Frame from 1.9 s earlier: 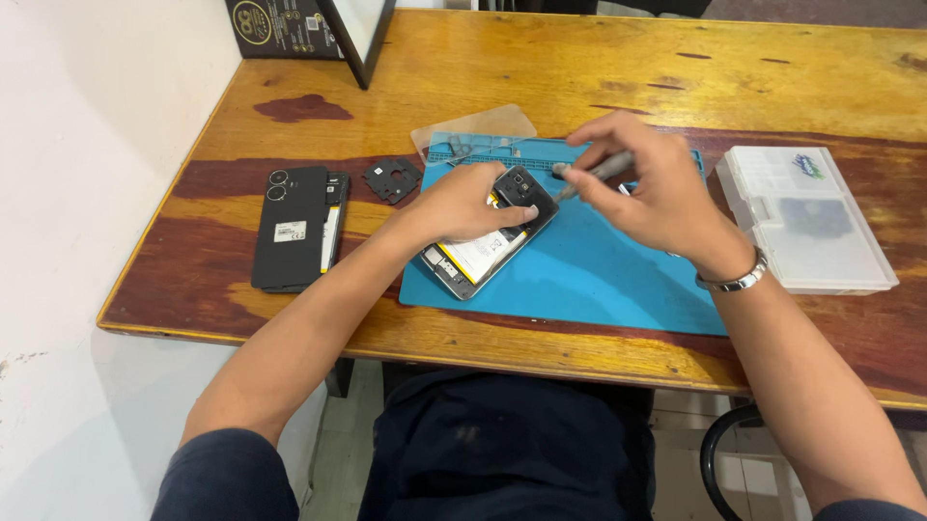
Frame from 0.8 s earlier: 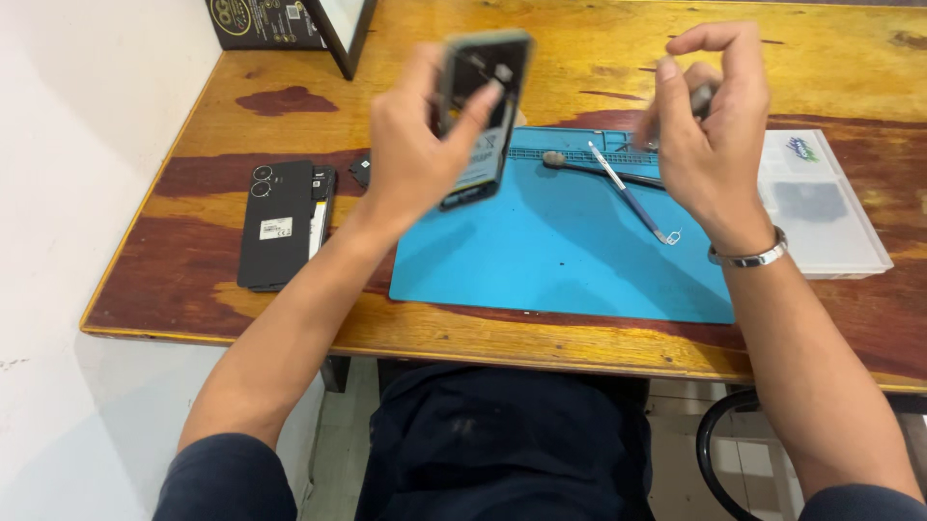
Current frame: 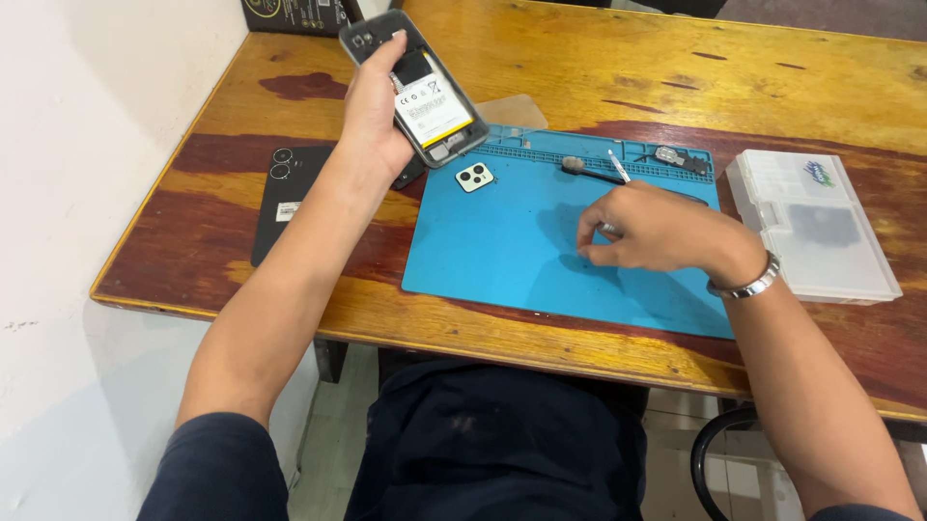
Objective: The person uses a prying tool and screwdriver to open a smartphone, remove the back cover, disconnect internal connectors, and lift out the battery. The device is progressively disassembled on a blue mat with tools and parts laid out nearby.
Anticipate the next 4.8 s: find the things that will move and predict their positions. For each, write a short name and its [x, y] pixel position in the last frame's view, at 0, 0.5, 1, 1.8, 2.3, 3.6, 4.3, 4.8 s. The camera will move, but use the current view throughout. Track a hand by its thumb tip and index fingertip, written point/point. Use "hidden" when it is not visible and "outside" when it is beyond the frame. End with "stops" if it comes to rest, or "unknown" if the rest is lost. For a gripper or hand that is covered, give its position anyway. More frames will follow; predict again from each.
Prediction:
smartphone body with exposed circuit board: [416, 90] [421, 100] [421, 103] [431, 114] [482, 137] [512, 147] stops
pale green phone back housing frame: [416, 87] [420, 97] [420, 100] [429, 112] [480, 136] [542, 135] [548, 123] [550, 134]
white phone battery with yellow edges: [430, 110] [437, 123] [438, 126] [448, 136] [490, 167] [520, 174] stops
silver precision screwdriver: [608, 232] [593, 241] [608, 234] [506, 151] hidden [696, 168] stops
blue and silver pry tool: [621, 171] [621, 171] [621, 171] [621, 171] [621, 171] hidden hidden [653, 198]
left hand: [401, 34]/[416, 43] [414, 48]/[406, 45] [422, 54]/[409, 55] [352, 45]/[415, 67] [434, 59]/[479, 92] [473, 72]/[527, 100] [538, 106]/[535, 108] [546, 128]/[554, 103]
right hand: [586, 260]/[586, 251] [581, 272]/[581, 262] [587, 267]/[578, 254] [502, 162]/[515, 158] [640, 150]/[661, 139] [545, 174]/[549, 130] [556, 159]/[561, 122] [639, 181]/[654, 173]

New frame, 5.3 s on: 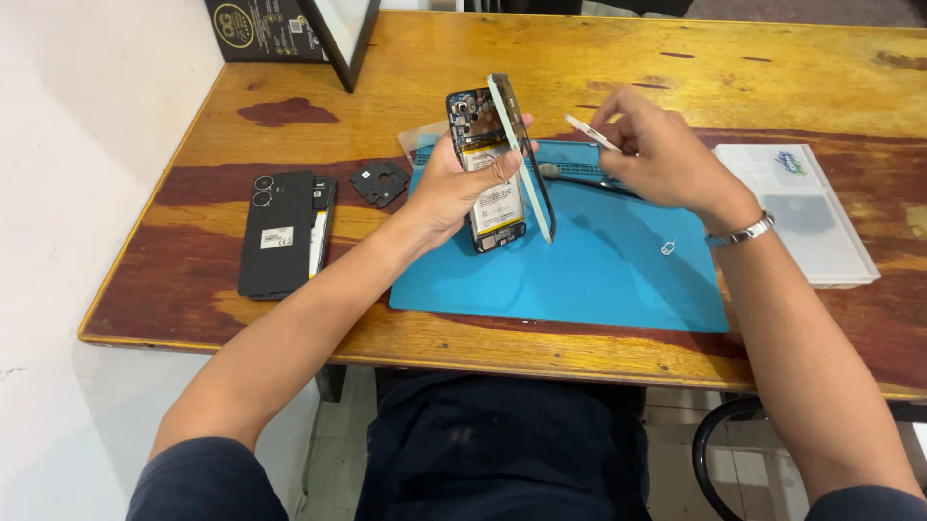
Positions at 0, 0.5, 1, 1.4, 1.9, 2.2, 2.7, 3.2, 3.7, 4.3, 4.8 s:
pale green phone back housing frame: [523, 156] [525, 160] [531, 159] [531, 158] [533, 154] [532, 155] [531, 155] [525, 150] [530, 154] [532, 154] [509, 125]
blue and silver pry tool: [608, 143] [575, 170] [568, 172] [575, 159] [647, 99] [573, 103] [520, 62] [513, 68] [523, 61] [525, 67] [546, 94]
left hand: [517, 157]/[520, 120] [518, 163]/[518, 116] [532, 175]/[527, 113] [539, 180]/[531, 115] [538, 183]/[525, 121] [544, 192]/[521, 120] [538, 189]/[516, 120] [534, 181]/[517, 130] [540, 189]/[520, 131] [542, 193]/[522, 130] [513, 141]/[502, 122]
right hand: [599, 161]/[592, 136] [539, 160]/[528, 161] [540, 156]/[536, 170] [545, 146]/[541, 162] [658, 79]/[628, 94] [586, 94]/[586, 89] [530, 44]/[535, 56] [529, 53]/[526, 63] [550, 43]/[537, 53] [577, 48]/[581, 51] [616, 36]/[625, 66]

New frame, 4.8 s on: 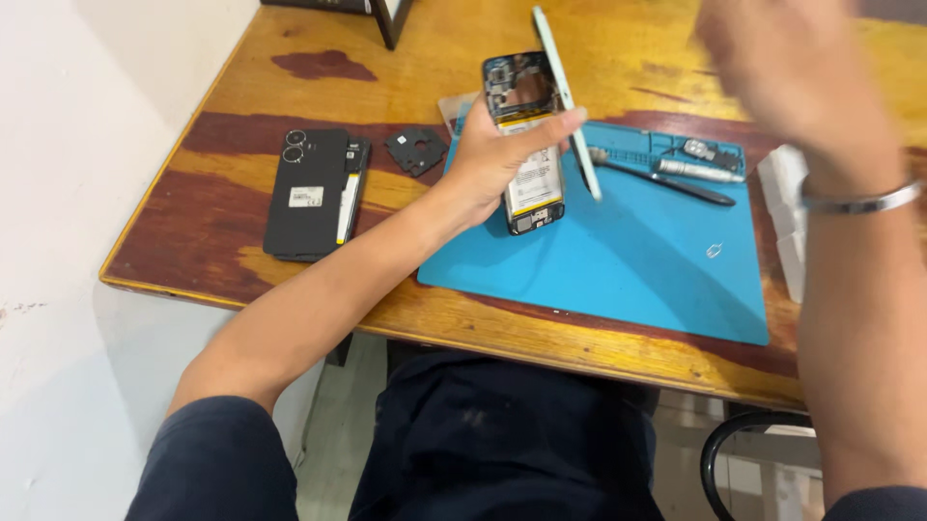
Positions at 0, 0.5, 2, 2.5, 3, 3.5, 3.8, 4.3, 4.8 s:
smartphone body with exposed circuit board: [524, 143] [526, 157] [551, 200] [551, 200] [548, 198] [552, 198] stops
pale green phone back housing frame: [568, 104] [566, 88] [671, 167] stops
white phone battery with yellow edges: [532, 168] [533, 178] [543, 222] [543, 222] [542, 218] [545, 219] stops
blue and silver pry tool: [615, 73] [633, 104] [737, 86] [691, 110] [680, 124] [677, 103] [677, 103] [674, 107] [664, 109]
left hand: [575, 122]/[561, 100] [556, 104]/[554, 105] [537, 97]/[614, 116] [539, 95]/[616, 115] [536, 96]/[605, 117] [541, 100]/[614, 114] [542, 99]/[616, 115] [541, 100]/[616, 116] [552, 109]/[626, 118]
right hand: [707, 15]/[706, 51] [588, 170]/[629, 134] [726, 70]/[701, 98] [700, 95]/[683, 107] [680, 115]/[669, 123] [700, 69]/[676, 95] [705, 64]/[676, 94] [694, 87]/[666, 101] [697, 69]/[667, 102]

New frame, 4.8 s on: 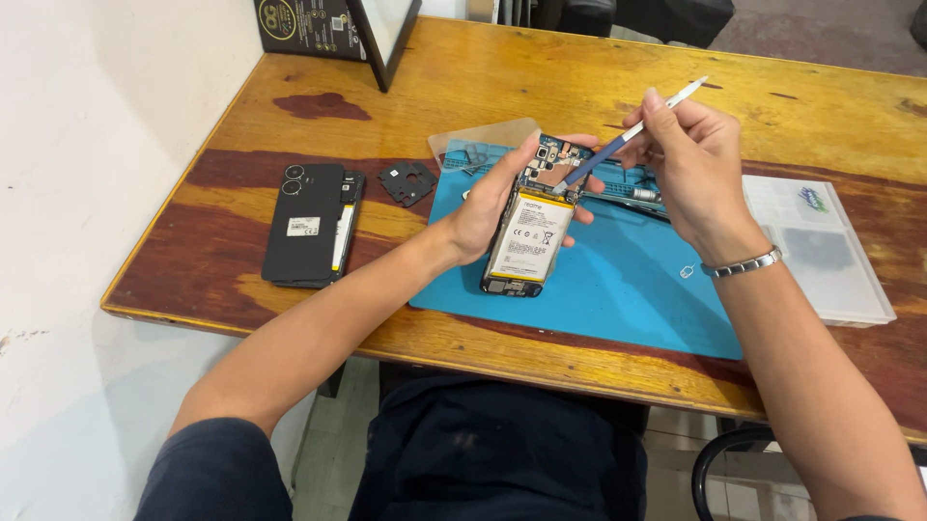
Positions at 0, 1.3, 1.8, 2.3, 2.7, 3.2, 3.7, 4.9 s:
smartphone body with exposed circuit board: [536, 216] [537, 220] [539, 214] [507, 185] [499, 183] [487, 176] [480, 155] [489, 176]
white phone battery with yellow edges: [530, 237] [540, 239] [536, 232] [498, 205] [504, 201] [496, 191] [501, 172] [512, 187]
blue and silver pry tool: [632, 133] [575, 202] [591, 179] [627, 167] [591, 167] [589, 169] [604, 169] [598, 156]
left hand: [529, 134]/[598, 141] [536, 137]/[573, 149] [532, 124]/[577, 134] [489, 101]/[523, 96] [488, 105]/[505, 119] [471, 97]/[484, 91] [455, 77]/[472, 56] [473, 99]/[489, 89]
right hand: [657, 98]/[633, 127] [566, 234]/[573, 237] [577, 213]/[585, 224] [608, 141]/[588, 173] [589, 150]/[574, 168] [579, 157]/[571, 170] [590, 151]/[580, 165] [627, 122]/[587, 158]

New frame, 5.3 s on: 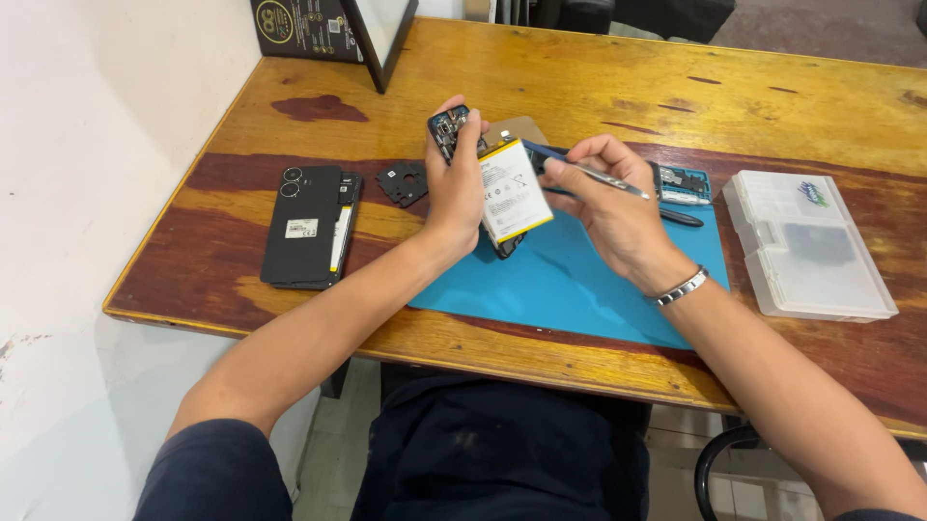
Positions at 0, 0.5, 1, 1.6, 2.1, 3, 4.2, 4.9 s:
smartphone body with exposed circuit board: [478, 177] [478, 159] [494, 144] [518, 224] [516, 223] [517, 219] [519, 219] [542, 216]
white phone battery with yellow edges: [511, 192] [590, 159] [651, 146] [599, 190] [586, 191] stops
blue and silver pry tool: [587, 171] [634, 129] [683, 112] [626, 149] [618, 150] [610, 208] [605, 210] [612, 199]
left hand: [472, 116]/[467, 99] [416, 84]/[475, 62] [413, 86]/[454, 58] [475, 125]/[576, 134] [471, 121]/[574, 141] [481, 121]/[571, 138] [490, 124]/[573, 138] [495, 125]/[563, 124]
right hand: [556, 166]/[567, 159] [599, 137]/[617, 124] [653, 121]/[664, 112] [609, 150]/[615, 144] [602, 140]/[609, 148] [566, 169]/[593, 226] [565, 171]/[593, 226] [562, 214]/[590, 232]

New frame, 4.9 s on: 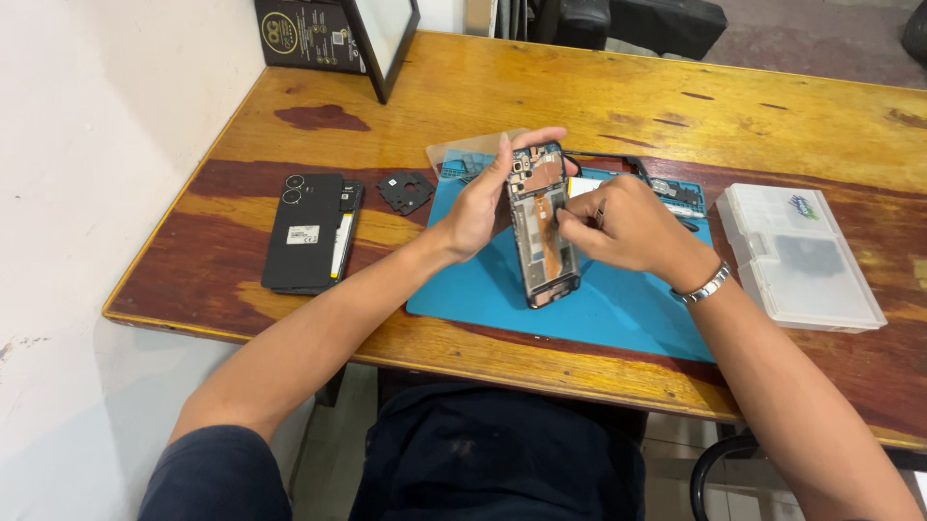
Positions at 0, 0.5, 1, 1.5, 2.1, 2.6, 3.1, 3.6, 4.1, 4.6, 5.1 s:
smartphone body with exposed circuit board: [543, 224] [529, 237] [526, 276] [540, 284] stops
white phone battery with yellow edges: [582, 190] [582, 190] [582, 190] [582, 190] [582, 190] [582, 190] [582, 190] [599, 230] [619, 212] [583, 197] [516, 184]
blue and silver pry tool: [615, 207] [619, 200] [621, 172] [590, 235] [588, 249] stops
black cleaning brush: [685, 224] hidden hidden hidden [643, 211] [643, 199] [680, 129] [603, 207] [624, 167] [631, 134] [601, 175]
left hand: [499, 136]/[564, 135] [538, 172]/[547, 161] [494, 300]/[501, 227] [526, 318]/[496, 237] [553, 269]/[550, 238] [551, 286]/[547, 248] [542, 266]/[540, 249] [542, 247]/[540, 245] [543, 248]/[541, 241] [568, 200]/[564, 190] [516, 135]/[531, 150]
right hand: [563, 222]/[590, 241] [588, 197]/[611, 218] [591, 173]/[635, 211] [568, 241]/[616, 252] [657, 221]/[658, 195] [656, 218]/[652, 191] [717, 144]/[722, 144] [606, 274]/[604, 187] [621, 199]/[628, 202] [606, 176]/[601, 190] [614, 163]/[639, 198]

